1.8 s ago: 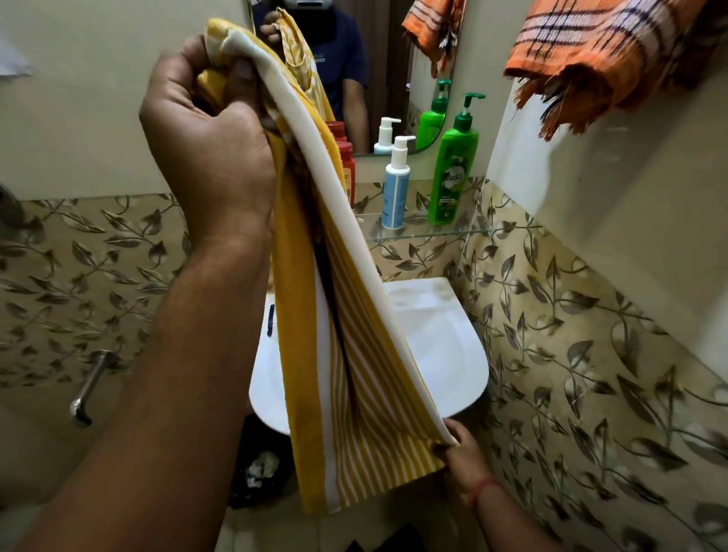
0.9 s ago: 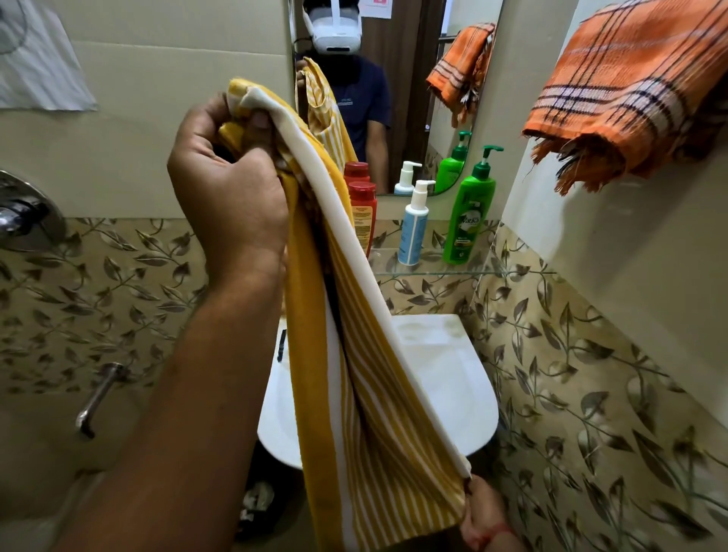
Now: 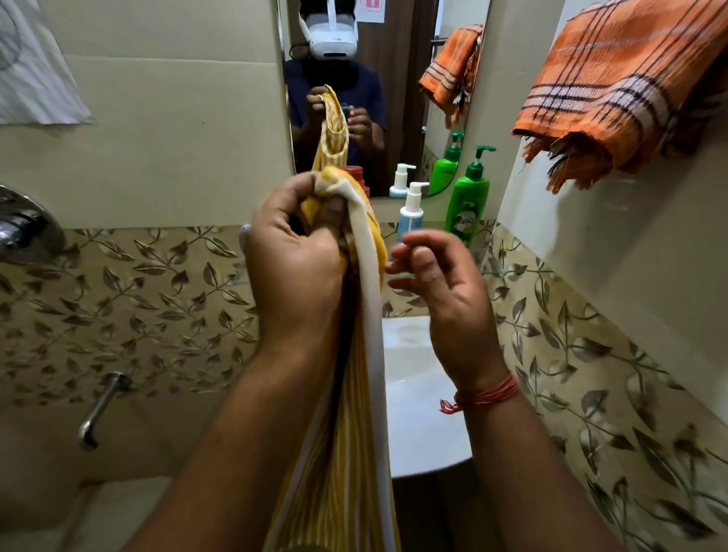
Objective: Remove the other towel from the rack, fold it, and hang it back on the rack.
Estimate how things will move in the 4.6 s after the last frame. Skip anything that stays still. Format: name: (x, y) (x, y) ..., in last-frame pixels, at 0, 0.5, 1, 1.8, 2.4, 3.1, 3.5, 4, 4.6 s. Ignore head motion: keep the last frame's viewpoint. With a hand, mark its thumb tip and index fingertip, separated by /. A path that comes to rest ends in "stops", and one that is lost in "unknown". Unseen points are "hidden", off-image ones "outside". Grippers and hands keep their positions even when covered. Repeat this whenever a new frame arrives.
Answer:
yellow and white striped towel: (355, 381) (387, 394) (386, 376) (408, 378) (402, 362) (377, 345) (393, 338) (449, 305) (455, 311)
left hand: (335, 199)/(330, 176) (373, 261)/(370, 222) (235, 256)/(217, 244) (379, 249)/(382, 237) (377, 267)/(383, 247) (334, 242)/(349, 227) (313, 240)/(326, 226) (325, 178)/(339, 168) (417, 228)/(405, 209)
right hand: (410, 249)/(400, 240) (402, 235)/(396, 252) (522, 272)/(512, 264) (387, 252)/(389, 243) (391, 274)/(404, 272) (383, 357)/(394, 334) (454, 325)/(455, 308) (491, 176)/(501, 155) (559, 158)/(538, 125)

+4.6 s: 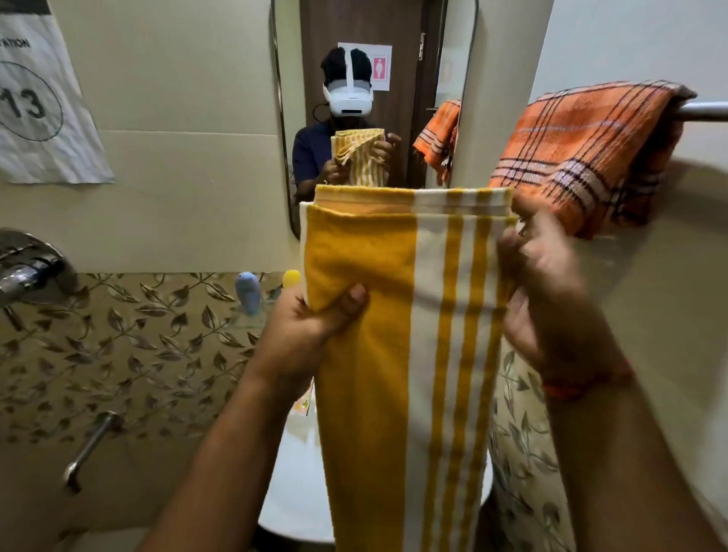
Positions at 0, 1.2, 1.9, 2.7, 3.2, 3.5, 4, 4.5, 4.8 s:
yellow and white striped towel: (404, 370) (422, 490) (392, 442) (626, 337) outside outside outside outside outside
left hand: (363, 294)/(365, 271) (365, 427)/(343, 396) (367, 373)/(356, 326) (637, 131)/(637, 111) outside outside outside outside (682, 185)/(720, 151)
right hand: (489, 236)/(481, 201) (441, 405)/(431, 360) (441, 383)/(445, 365) outside outside outside outside (723, 168)/outside outside

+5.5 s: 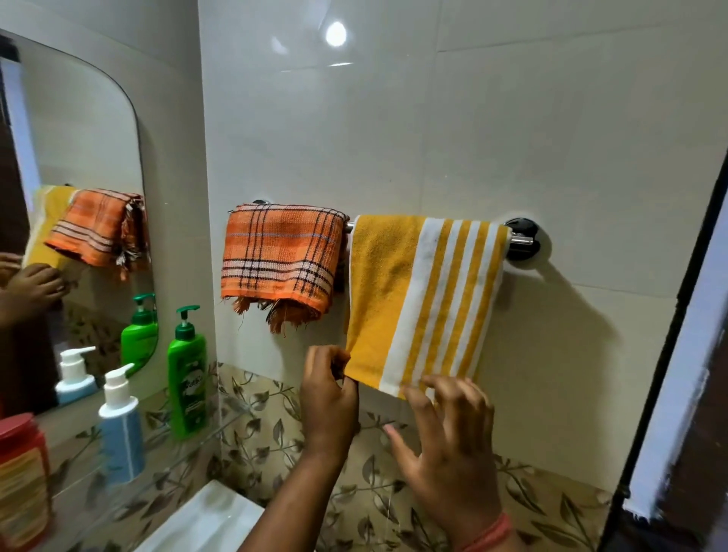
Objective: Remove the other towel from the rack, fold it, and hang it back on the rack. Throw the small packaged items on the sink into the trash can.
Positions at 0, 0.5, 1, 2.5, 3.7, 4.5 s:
left hand: (348, 366)/(350, 362) (320, 383)/(322, 382) (286, 536)/(251, 514) outside outside outside
right hand: (391, 424)/(407, 391) (449, 425)/(460, 413) (330, 503)/(342, 469) outside outside outside

